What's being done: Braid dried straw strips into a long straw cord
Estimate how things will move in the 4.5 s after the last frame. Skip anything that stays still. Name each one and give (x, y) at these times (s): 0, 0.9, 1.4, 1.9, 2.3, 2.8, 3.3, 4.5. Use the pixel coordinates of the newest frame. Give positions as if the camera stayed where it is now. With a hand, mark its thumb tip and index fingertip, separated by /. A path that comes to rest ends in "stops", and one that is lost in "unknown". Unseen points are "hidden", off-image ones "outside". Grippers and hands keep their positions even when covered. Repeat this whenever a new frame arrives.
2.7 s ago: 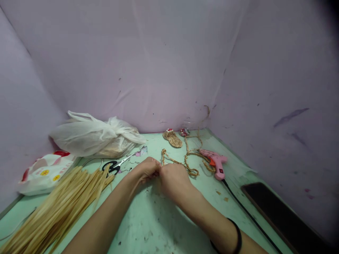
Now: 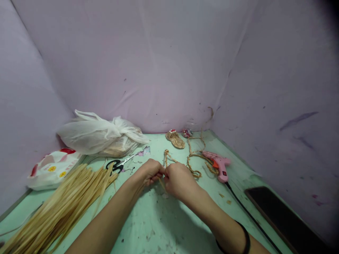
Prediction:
left hand: (165, 175)/(160, 173) (165, 177)/(164, 178) (162, 178)/(162, 179) (172, 193)/(175, 191) (167, 173)/(168, 177) (163, 178)/(163, 180) (162, 178)/(161, 177) (171, 186)/(170, 187)
right hand: (166, 181)/(166, 179) (174, 173)/(172, 175) (167, 175)/(167, 177) (168, 176)/(166, 177) (166, 171)/(169, 175) (172, 175)/(171, 176) (165, 186)/(163, 186) (167, 178)/(167, 177)

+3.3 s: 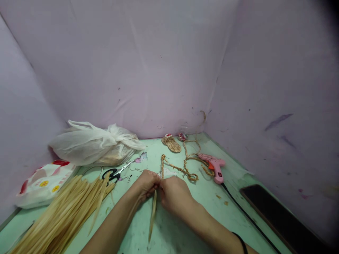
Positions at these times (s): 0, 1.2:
left hand: (160, 184)/(159, 184) (169, 192)/(169, 193)
right hand: (163, 193)/(162, 192) (165, 183)/(165, 183)

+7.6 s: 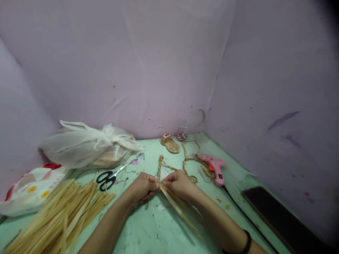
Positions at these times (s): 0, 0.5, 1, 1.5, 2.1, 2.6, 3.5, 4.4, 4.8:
dried straw strip: (181, 205) (178, 211) (176, 217) (175, 218) (169, 223) (161, 225) hidden hidden hidden
left hand: (161, 186)/(157, 191) (160, 189)/(157, 194) (159, 190)/(156, 195) (158, 190)/(158, 196) (158, 190)/(157, 195) (162, 186)/(158, 194) (172, 193)/(169, 197) (162, 191)/(162, 195) (161, 191)/(159, 192)
right hand: (165, 185)/(165, 191) (166, 187)/(166, 191) (160, 187)/(164, 188) (160, 186)/(164, 191) (165, 187)/(165, 189) (163, 188)/(167, 187) (168, 188)/(167, 186) (170, 191)/(170, 192) (162, 200)/(160, 200)

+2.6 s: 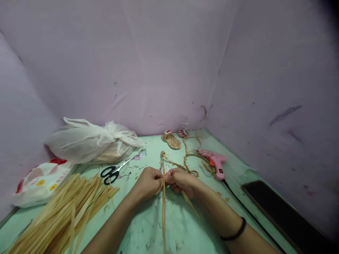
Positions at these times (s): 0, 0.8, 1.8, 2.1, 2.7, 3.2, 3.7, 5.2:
left hand: (164, 180)/(160, 188) (173, 186)/(170, 190) (164, 185)/(164, 188) (163, 184)/(161, 185) (164, 185)/(163, 187) (159, 188)/(158, 194) (172, 193)/(169, 195) (163, 186)/(159, 189)
right hand: (165, 182)/(169, 181) (170, 182)/(169, 180) (171, 185)/(172, 185) (164, 193)/(162, 193) (166, 177)/(166, 184) (165, 183)/(166, 189) (168, 185)/(167, 186) (162, 184)/(165, 188)

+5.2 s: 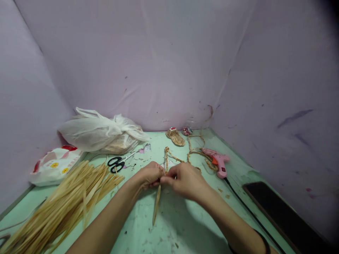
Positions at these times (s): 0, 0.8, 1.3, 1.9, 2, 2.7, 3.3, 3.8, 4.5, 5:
left hand: (167, 178)/(163, 180) (160, 180)/(159, 182) unknown
right hand: (167, 175)/(169, 179) (169, 180)/(167, 181) (170, 180)/(169, 179) (171, 181)/(167, 184) (172, 181)/(169, 183) (165, 188)/(167, 191) (167, 180)/(170, 185) (163, 179)/(167, 184) stops

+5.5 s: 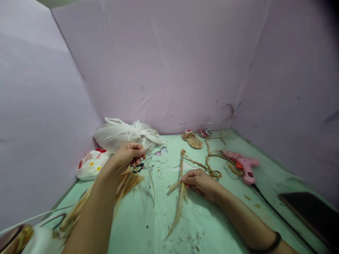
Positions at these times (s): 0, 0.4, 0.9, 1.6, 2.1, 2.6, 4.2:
thin dried straw strip: (122, 194) (158, 210) (163, 215) (206, 217) (210, 224) hidden hidden
left hand: (147, 154)/(144, 156) (174, 176)/(170, 175) (179, 185)/(178, 183) (185, 184)/(182, 184) (185, 182)/(182, 185) (193, 190)/(192, 190) (186, 185)/(184, 187)
right hand: (182, 180)/(185, 184) (183, 179)/(186, 184) (183, 179)/(185, 183) (186, 180)/(186, 180) (187, 180)/(185, 180) (184, 179)/(185, 180) (192, 184)/(190, 187)

